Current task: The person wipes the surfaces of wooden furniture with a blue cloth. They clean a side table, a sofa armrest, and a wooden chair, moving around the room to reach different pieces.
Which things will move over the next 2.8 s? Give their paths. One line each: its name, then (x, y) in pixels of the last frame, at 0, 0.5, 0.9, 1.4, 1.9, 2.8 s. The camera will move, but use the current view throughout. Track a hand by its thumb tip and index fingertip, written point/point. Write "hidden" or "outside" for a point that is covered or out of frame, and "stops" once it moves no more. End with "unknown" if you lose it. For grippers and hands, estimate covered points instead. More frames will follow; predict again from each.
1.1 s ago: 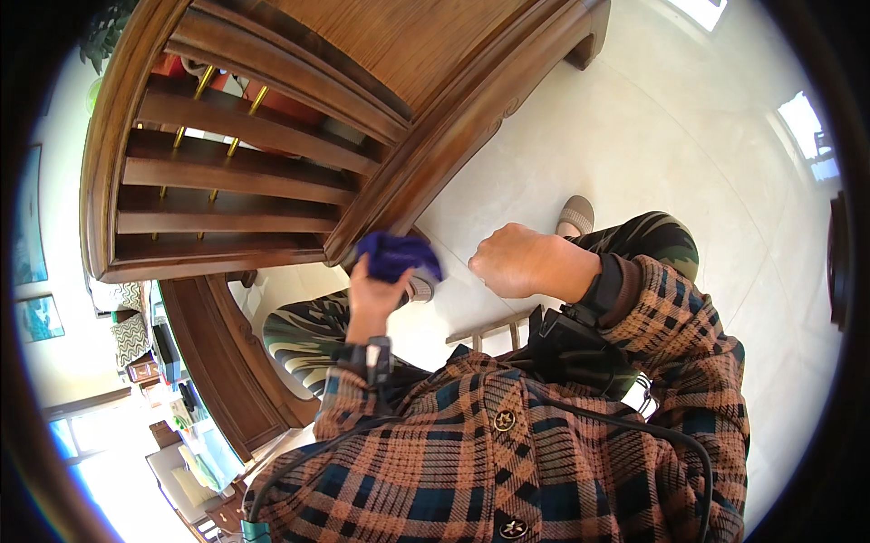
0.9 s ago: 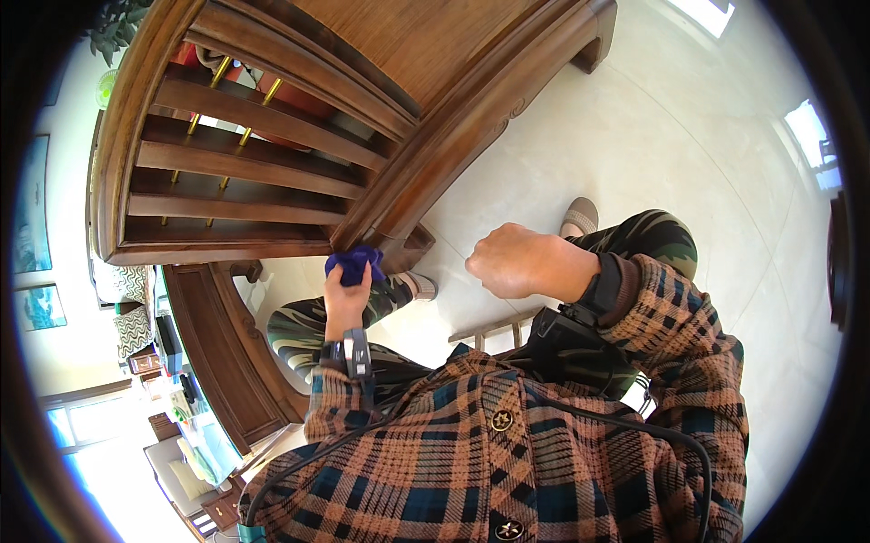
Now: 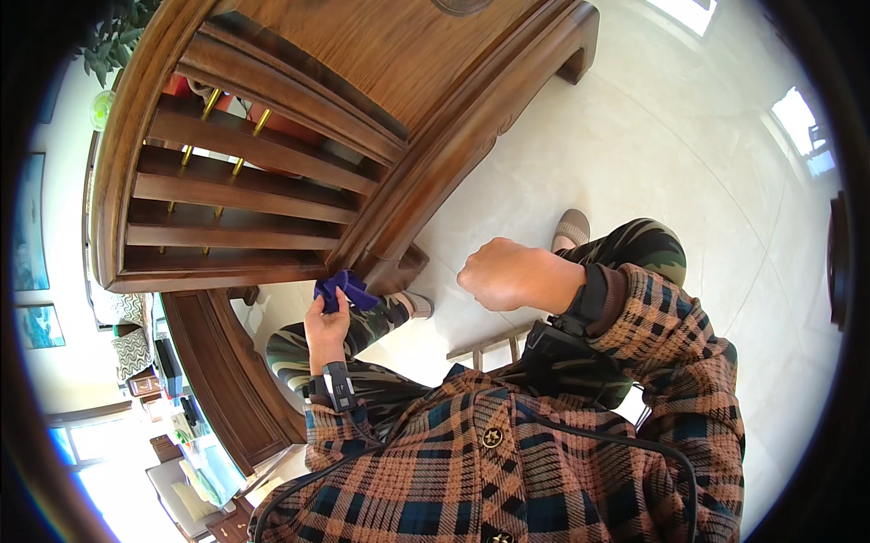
blue cloth: (341, 289) (431, 176) (474, 125) (363, 261) (488, 109) (352, 263)
left hand: (320, 295)/(324, 287) (406, 177)/(421, 168) (450, 131)/(458, 124) (335, 262)/(345, 254) (464, 104)/(474, 100) (321, 260)/(329, 252)

